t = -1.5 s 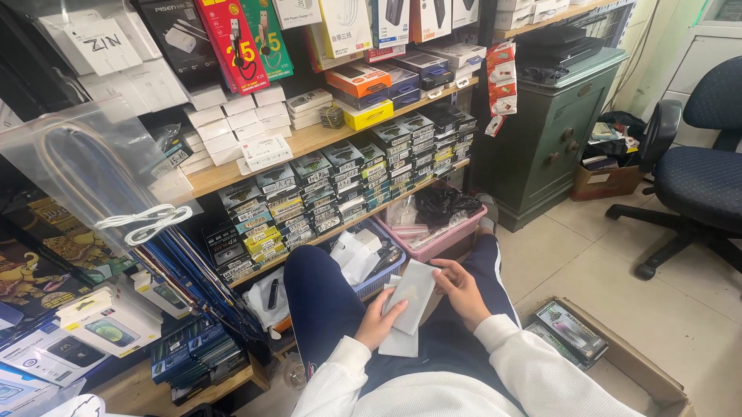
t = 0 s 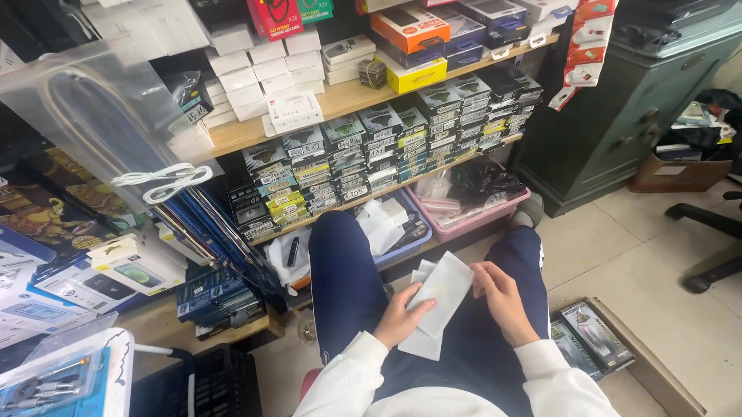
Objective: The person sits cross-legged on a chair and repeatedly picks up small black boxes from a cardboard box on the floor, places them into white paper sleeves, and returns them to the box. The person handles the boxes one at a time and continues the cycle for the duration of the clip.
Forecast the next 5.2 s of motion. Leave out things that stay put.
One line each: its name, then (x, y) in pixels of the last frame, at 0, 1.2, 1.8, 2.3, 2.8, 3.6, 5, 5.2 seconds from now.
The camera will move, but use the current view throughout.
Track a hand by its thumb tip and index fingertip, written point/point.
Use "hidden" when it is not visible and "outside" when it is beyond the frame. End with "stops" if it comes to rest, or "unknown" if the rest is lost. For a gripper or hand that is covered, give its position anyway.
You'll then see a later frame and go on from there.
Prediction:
black flat pack with gold logo: hidden (470, 270) (469, 263) (465, 245) (465, 257) (452, 252) (469, 264) (470, 263)
white paper sleeve: (441, 294) (444, 308) (443, 307) (444, 293) (447, 285) (424, 274) (445, 313) (442, 311)
stack of white paper sleeves: (422, 334) (422, 341) (423, 341) (431, 319) (429, 273) (411, 263) (426, 344) (424, 345)
left hand: (434, 300)/(436, 292) (442, 305)/(447, 302) (441, 302)/(447, 301) (442, 285)/(449, 286) (445, 282)/(446, 286) (423, 267)/(428, 278) (443, 306)/(446, 307) (440, 305)/(443, 305)
right hand: (477, 267)/(465, 277) (472, 271)/(466, 275) (467, 270)/(459, 275) (466, 254)/(452, 257) (468, 262)/(458, 263) (452, 259)/(442, 255) (473, 266)/(466, 278) (470, 271)/(471, 288)

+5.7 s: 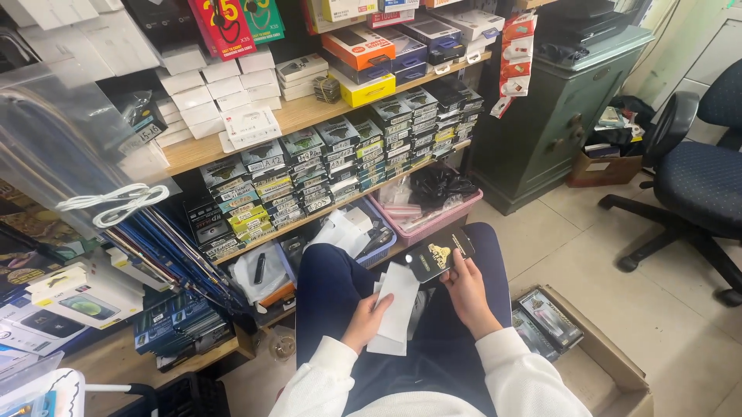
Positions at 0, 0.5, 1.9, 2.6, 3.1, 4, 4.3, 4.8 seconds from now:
black flat pack with gold logo: (439, 255) (410, 282) (413, 275) (411, 277) (410, 271) (402, 267) (405, 272) (401, 267)
white paper sleeve: (395, 301) (395, 318) (395, 311) (394, 313) (391, 311) stops
right hand: (456, 251)/(455, 265) (421, 272)/(426, 246) (425, 265)/(427, 240) (423, 265)/(414, 246) (399, 304)/(382, 284) (398, 309)/(384, 280) (416, 277)/(410, 252) (399, 301)/(384, 287)

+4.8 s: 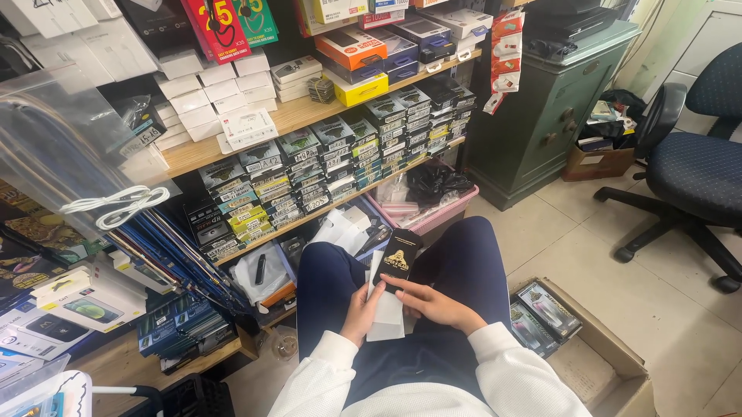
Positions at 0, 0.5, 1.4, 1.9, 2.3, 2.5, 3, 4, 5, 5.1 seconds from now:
black flat pack with gold logo: (398, 259) (405, 266) (407, 269) (407, 265) (408, 268) stops
right hand: (397, 293)/(382, 280) (421, 265)/(422, 239) (416, 266)/(415, 240) (403, 280)/(395, 256) (404, 280)/(396, 255) (398, 299)/(381, 281) (417, 264)/(420, 238) (420, 264)/(428, 236) (420, 263)/(428, 235) (416, 266)/(419, 238)

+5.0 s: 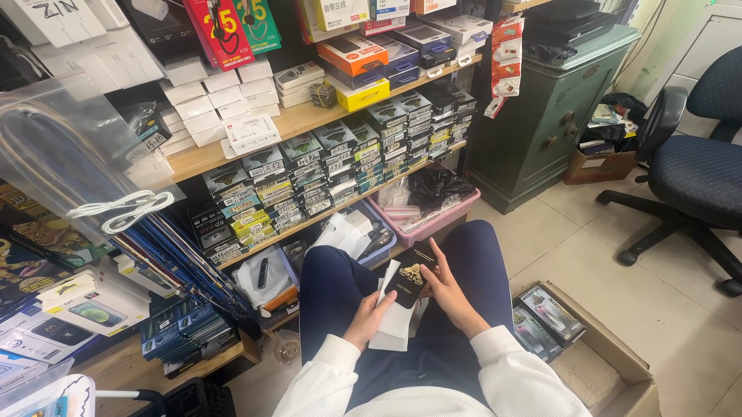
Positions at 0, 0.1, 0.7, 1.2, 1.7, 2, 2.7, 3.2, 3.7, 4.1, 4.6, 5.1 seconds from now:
black flat pack with gold logo: (412, 275) (411, 276) (410, 274) (408, 271) (409, 270) (409, 272) (410, 274) (429, 253) (423, 257) (421, 259) (409, 267) (406, 278)
stack of white paper sleeves: (390, 328) (390, 328) (390, 327) (388, 325) (390, 326) (391, 330) (390, 320) (389, 307) stops
right hand: (422, 266)/(430, 238) (419, 269)/(421, 241) (411, 278)/(403, 256) (400, 298)/(383, 281) (428, 264)/(451, 238) (420, 271)/(417, 272) (416, 269)/(417, 273) (436, 259)/(440, 246) (434, 260)/(432, 250) (434, 260)/(430, 251) (415, 273)/(414, 275) (407, 290)/(405, 274)

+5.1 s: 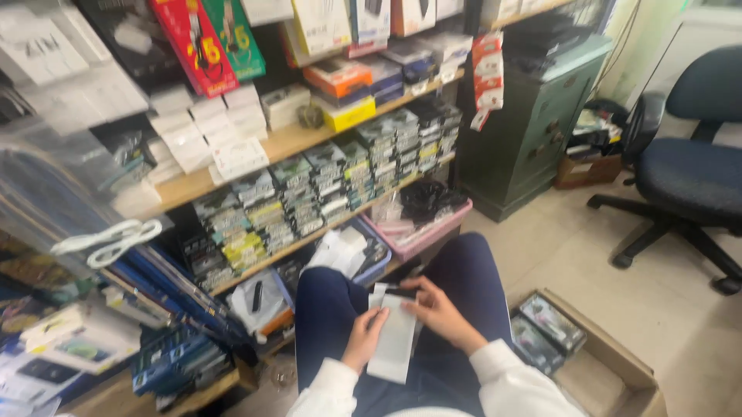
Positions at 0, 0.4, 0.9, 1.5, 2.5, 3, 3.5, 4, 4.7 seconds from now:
white paper sleeve: (394, 337) (401, 324) (481, 258) (592, 380) hidden hidden hidden hidden hidden
stack of white paper sleeves: (380, 323) (381, 329) (394, 326) (397, 323) (394, 325) (392, 316) (397, 311) (402, 311) (406, 314)
left hand: (387, 310)/(394, 312) (390, 310)/(392, 309) (401, 317)/(406, 315) (402, 312)/(408, 313) (395, 314)/(404, 311) (394, 311)/(398, 301) (398, 306)/(392, 290) (406, 313)/(404, 313) (409, 313)/(408, 321)
right hand: (403, 305)/(400, 289) (407, 288)/(413, 290) (516, 252)/(513, 244) (616, 392)/(614, 387) (565, 392)/(568, 395) (473, 248)/(467, 245) (415, 283)/(416, 270) (422, 273)/(417, 284) (425, 268)/(421, 276)

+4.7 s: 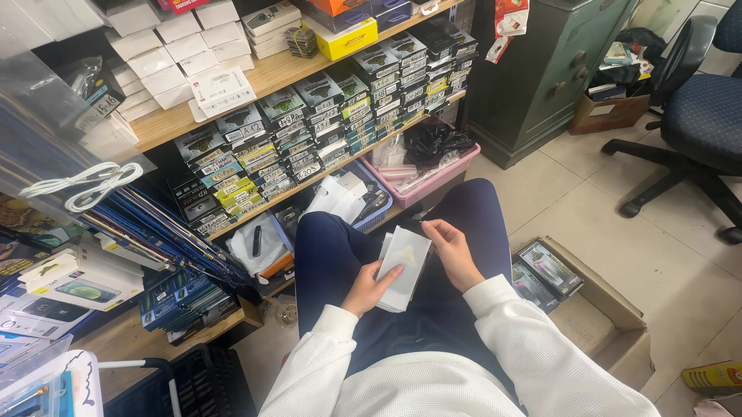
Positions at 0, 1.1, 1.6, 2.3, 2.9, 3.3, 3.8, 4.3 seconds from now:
stack of white paper sleeves: (401, 269) (394, 265) (391, 266) (383, 262) (385, 263) stops
black flat pack with gold logo: hidden (435, 214) (411, 234) (402, 228) (405, 231) (410, 234) stops
left hand: (404, 268)/(404, 275) (400, 258)/(398, 270) (394, 255)/(395, 270) (384, 253)/(388, 265) (388, 253)/(391, 267) (394, 256)/(395, 269) stops
right hand: (423, 222)/(419, 231) (450, 213)/(445, 211) (423, 226)/(416, 226) (391, 263)/(377, 248) (395, 253)/(386, 227) (404, 239)/(401, 213) (389, 272)/(377, 247) (409, 234)/(411, 208)

